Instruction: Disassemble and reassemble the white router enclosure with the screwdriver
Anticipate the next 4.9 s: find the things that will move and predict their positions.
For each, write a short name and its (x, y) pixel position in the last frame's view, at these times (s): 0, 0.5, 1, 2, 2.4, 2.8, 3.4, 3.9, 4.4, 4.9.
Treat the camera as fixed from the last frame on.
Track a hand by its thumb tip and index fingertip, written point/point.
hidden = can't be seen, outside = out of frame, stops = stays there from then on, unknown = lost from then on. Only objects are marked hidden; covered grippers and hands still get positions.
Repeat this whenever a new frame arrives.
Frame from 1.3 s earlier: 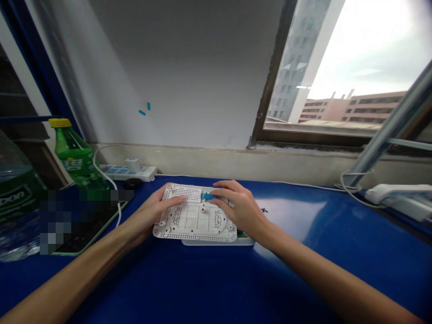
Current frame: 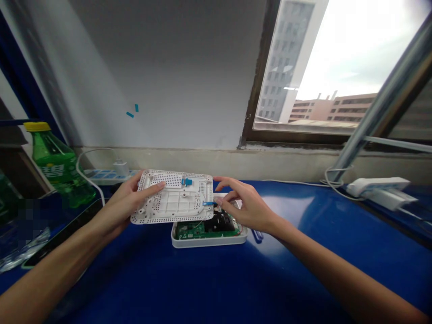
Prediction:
white perforated router cover: (173, 197) (236, 167) (279, 177) (289, 203) (279, 200) stops
screwdriver with clear and red handle: (256, 232) (256, 232) (256, 232) (256, 232) (250, 215) (248, 199) (262, 223) stops
left hand: (172, 185)/(166, 177) (227, 164)/(221, 150) (261, 182)/(254, 160) (244, 229)/(247, 206) (201, 243)/(209, 202) (199, 245)/(208, 203) (201, 244)/(209, 205) (202, 243)/(210, 205) (207, 249)/(216, 212) (211, 245)/(209, 207)
right hand: (218, 201)/(216, 192) (250, 174)/(252, 162) (287, 165)/(285, 164) (285, 184)/(284, 180) (255, 227)/(252, 219) (255, 211)/(258, 203) (279, 239)/(248, 210) (274, 229)/(261, 223) (274, 231)/(259, 227) (267, 229)/(255, 222)

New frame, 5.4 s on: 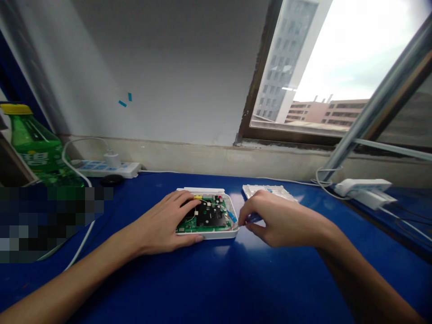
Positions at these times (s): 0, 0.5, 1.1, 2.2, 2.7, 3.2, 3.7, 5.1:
green circuit board: (204, 215) (204, 215) (202, 211) (201, 213) (201, 214) (202, 213) (202, 214) (195, 195)
screwdriver with clear and red handle: (250, 221) (254, 220) (249, 217) hidden hidden (243, 228) stops
left hand: (202, 240)/(204, 204) (201, 240)/(206, 205) (196, 226)/(203, 199) (194, 229)/(203, 202) (195, 228)/(204, 202) (195, 228)/(204, 203) (195, 228)/(204, 200) (184, 186)/(183, 173)
right hand: (253, 229)/(240, 227) (255, 228)/(243, 226) (251, 228)/(250, 229) (218, 205)/(216, 205) (215, 206)/(215, 209) (218, 202)/(217, 202) (217, 200)/(216, 204) (225, 189)/(227, 181)

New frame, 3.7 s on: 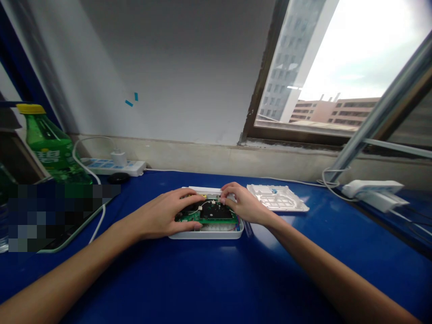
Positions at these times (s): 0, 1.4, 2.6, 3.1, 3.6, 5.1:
green circuit board: (207, 212) (200, 193) (207, 200) (208, 198) (206, 193) (199, 208)
left hand: (200, 226)/(209, 199) (190, 184)/(188, 171) (178, 202)/(190, 197) (182, 199)/(187, 198) (191, 199)/(190, 197) (193, 189)/(195, 194)
right hand: (221, 199)/(221, 202) (230, 188)/(231, 180) (239, 206)/(224, 198) (243, 201)/(229, 195) (231, 197)/(231, 194) (233, 207)/(233, 212)

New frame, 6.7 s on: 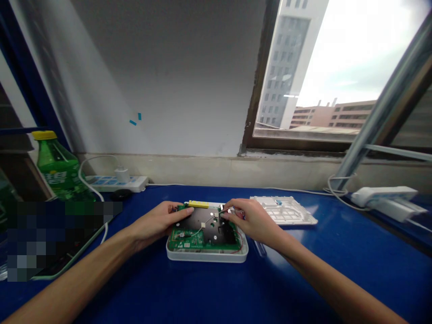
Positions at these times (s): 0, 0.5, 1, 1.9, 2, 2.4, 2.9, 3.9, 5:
green circuit board: (205, 228) (207, 230) (208, 233) stops
left hand: (198, 210)/(202, 214) (194, 210)/(191, 210) (185, 216)/(188, 214) (187, 233)/(190, 211) (187, 240)/(191, 209) (189, 245)/(194, 207) (190, 244)/(192, 204) (189, 245)/(196, 205) (191, 246)/(196, 210)
right hand: (224, 214)/(225, 214) (229, 216)/(227, 217) (230, 217)/(228, 220) (228, 220)/(228, 221) (227, 221)/(228, 221) (226, 224)/(229, 222) (227, 223)/(232, 212) stops

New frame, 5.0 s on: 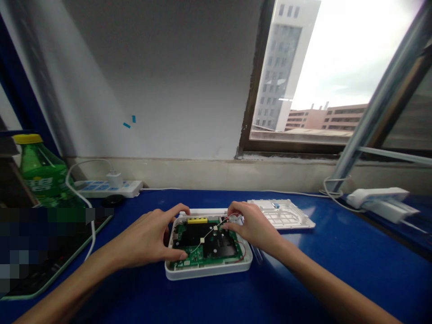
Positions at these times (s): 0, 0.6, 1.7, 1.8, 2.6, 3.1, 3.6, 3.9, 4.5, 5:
white perforated router cover: (281, 214) (281, 214) (281, 214) (281, 214) (278, 216) (286, 219) (236, 211) (211, 220) (189, 211) (189, 217)
green circuit board: (207, 242) (207, 244) (206, 241) (205, 241) (204, 251) stops
left hand: (186, 255)/(192, 216) (183, 254)/(188, 217) (181, 251)/(187, 211) (183, 248)/(187, 211) (227, 238)/(232, 234) (217, 233)/(220, 225) (210, 195)/(213, 193) (202, 199)/(203, 188) (182, 185)/(186, 180) (184, 188)/(188, 179)
right hand: (225, 225)/(230, 218) (226, 225)/(227, 217) (225, 225)/(227, 218) (225, 225)/(226, 216) (280, 234)/(264, 206) (287, 238)/(269, 198) (241, 239)/(238, 184) (232, 215)/(230, 188) (238, 218)/(242, 225) (234, 227)/(228, 216)

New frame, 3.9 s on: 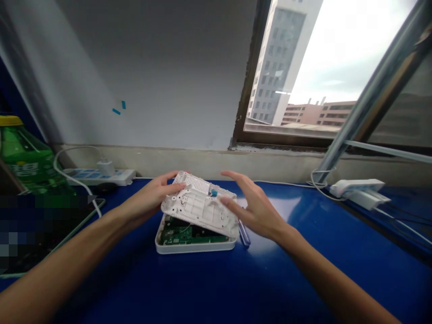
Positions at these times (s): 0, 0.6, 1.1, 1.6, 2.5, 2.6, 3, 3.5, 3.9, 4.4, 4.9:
white perforated router cover: (200, 205) (180, 197) (180, 202) (181, 190) (188, 203) (188, 203) (184, 208) (182, 206) (182, 207) (186, 206) (187, 205)
left hand: (192, 185)/(195, 176) (173, 173)/(178, 168) (175, 175)/(180, 167) (170, 166)/(174, 155) (184, 178)/(187, 165) (183, 177)/(186, 165) (181, 178)/(185, 168) (179, 179)/(182, 164) (178, 179)/(183, 164) (182, 180)/(186, 165) (181, 179)/(185, 166)
right hand: (220, 200)/(220, 176) (227, 204)/(231, 211) (222, 211)/(218, 202) (224, 197)/(220, 202) (218, 201)/(221, 210) (217, 199)/(217, 202) (214, 203)/(215, 205) (212, 202)/(214, 205) (213, 202)/(215, 205) (213, 200)/(214, 202) (215, 198)/(216, 202)

